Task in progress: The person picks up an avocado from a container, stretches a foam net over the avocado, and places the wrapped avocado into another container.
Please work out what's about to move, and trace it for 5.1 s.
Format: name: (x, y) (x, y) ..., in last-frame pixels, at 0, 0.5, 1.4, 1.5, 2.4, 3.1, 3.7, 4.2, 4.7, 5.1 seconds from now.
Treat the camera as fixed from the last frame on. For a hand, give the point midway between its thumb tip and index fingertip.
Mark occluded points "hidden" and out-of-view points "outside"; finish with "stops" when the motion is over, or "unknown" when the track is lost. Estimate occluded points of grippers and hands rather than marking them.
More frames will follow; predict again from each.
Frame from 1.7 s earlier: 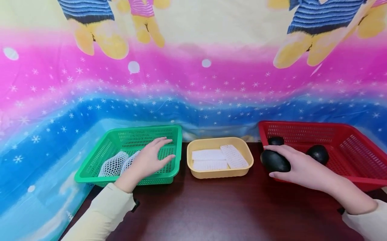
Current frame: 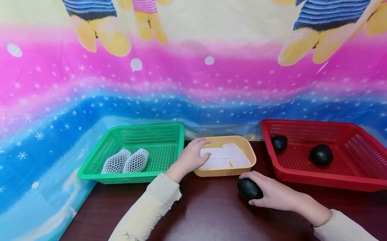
white foam net: (215, 153) (215, 153) (217, 153) (217, 153) (216, 152) (217, 149) (221, 148) (221, 155) (222, 158) (223, 161)
left hand: (213, 149) (214, 153) (213, 155) (213, 155) (208, 155) (210, 149) (213, 150) (212, 156) (211, 160) (210, 163)
right hand: (246, 190) (246, 193) (244, 197) (244, 197) (241, 195) (241, 190) (242, 180) (242, 172) (239, 166) (235, 170)

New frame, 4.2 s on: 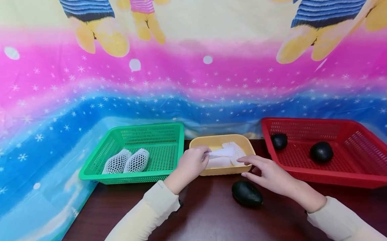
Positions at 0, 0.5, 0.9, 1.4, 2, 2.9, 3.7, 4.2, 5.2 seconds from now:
white foam net: (220, 153) (221, 156) (221, 160) (219, 163) (219, 170) (216, 174) (214, 174) (211, 179) (210, 181)
left hand: (212, 155) (211, 159) (210, 162) (216, 167) (218, 170) (202, 167) (212, 178) (205, 176) (200, 178)
right hand: (242, 170) (239, 164) (235, 168) (231, 171) (228, 177) (238, 179) (230, 185) (230, 184) (234, 186)

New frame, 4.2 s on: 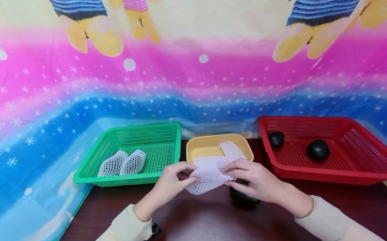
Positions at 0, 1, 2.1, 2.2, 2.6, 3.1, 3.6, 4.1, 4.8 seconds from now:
white foam net: (209, 179) (208, 182) (210, 181) (210, 181) (206, 183) (203, 182) (204, 185) (198, 173) (192, 183)
left hand: (202, 177) (197, 179) (201, 179) (204, 180) (214, 183) (198, 171) (212, 185) (202, 178) (195, 187)
right hand: (227, 184) (231, 186) (229, 185) (228, 186) (221, 188) (224, 190) (217, 189) (218, 180) (236, 182)

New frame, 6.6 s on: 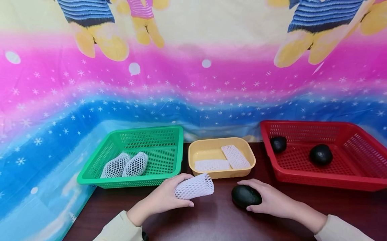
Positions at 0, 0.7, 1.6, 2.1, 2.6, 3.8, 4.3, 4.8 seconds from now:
dark avocado: (246, 196) (244, 191) (230, 190) (225, 188) (223, 187) (215, 186) (214, 180) (210, 183)
white foam net: (195, 187) (195, 189) (201, 195) (204, 192) (206, 190) (210, 190) (208, 185) (209, 187)
left hand: (197, 192) (197, 194) (203, 198) (207, 192) (211, 191) (215, 191) (208, 185) (211, 187)
right hand: (243, 196) (240, 191) (226, 193) (222, 191) (224, 190) (226, 193) (229, 187) (229, 190)

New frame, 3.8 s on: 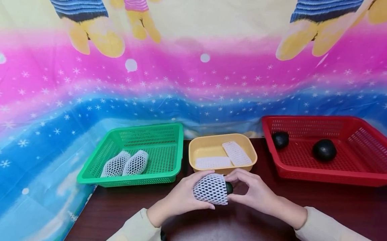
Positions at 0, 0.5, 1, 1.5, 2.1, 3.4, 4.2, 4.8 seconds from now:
dark avocado: (215, 189) (213, 183) (209, 185) (209, 186) (210, 187) (190, 164) (155, 146) (158, 155)
white foam net: (210, 189) (209, 183) (210, 185) (211, 186) (211, 187) (193, 164) (157, 144) (158, 154)
left hand: (216, 190) (209, 184) (212, 185) (213, 186) (214, 187) (195, 163) (158, 144) (159, 153)
right hand: (227, 191) (230, 186) (230, 189) (229, 189) (227, 188) (250, 161) (285, 138) (311, 128)

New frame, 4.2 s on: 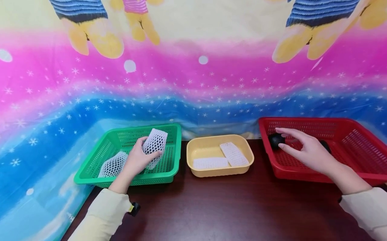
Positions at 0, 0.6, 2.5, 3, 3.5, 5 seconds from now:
dark avocado: (154, 146) (156, 156) (158, 160) (158, 160) (153, 163) (153, 163)
white foam net: (155, 145) (156, 154) (159, 158) (159, 159) (154, 163) (154, 163)
dark avocado: (323, 147) (323, 147) hidden hidden (312, 149) (282, 173)
left hand: (156, 144) (157, 153) (159, 159) (160, 156) (162, 150) (195, 145)
right hand: (281, 138) (306, 129) unknown

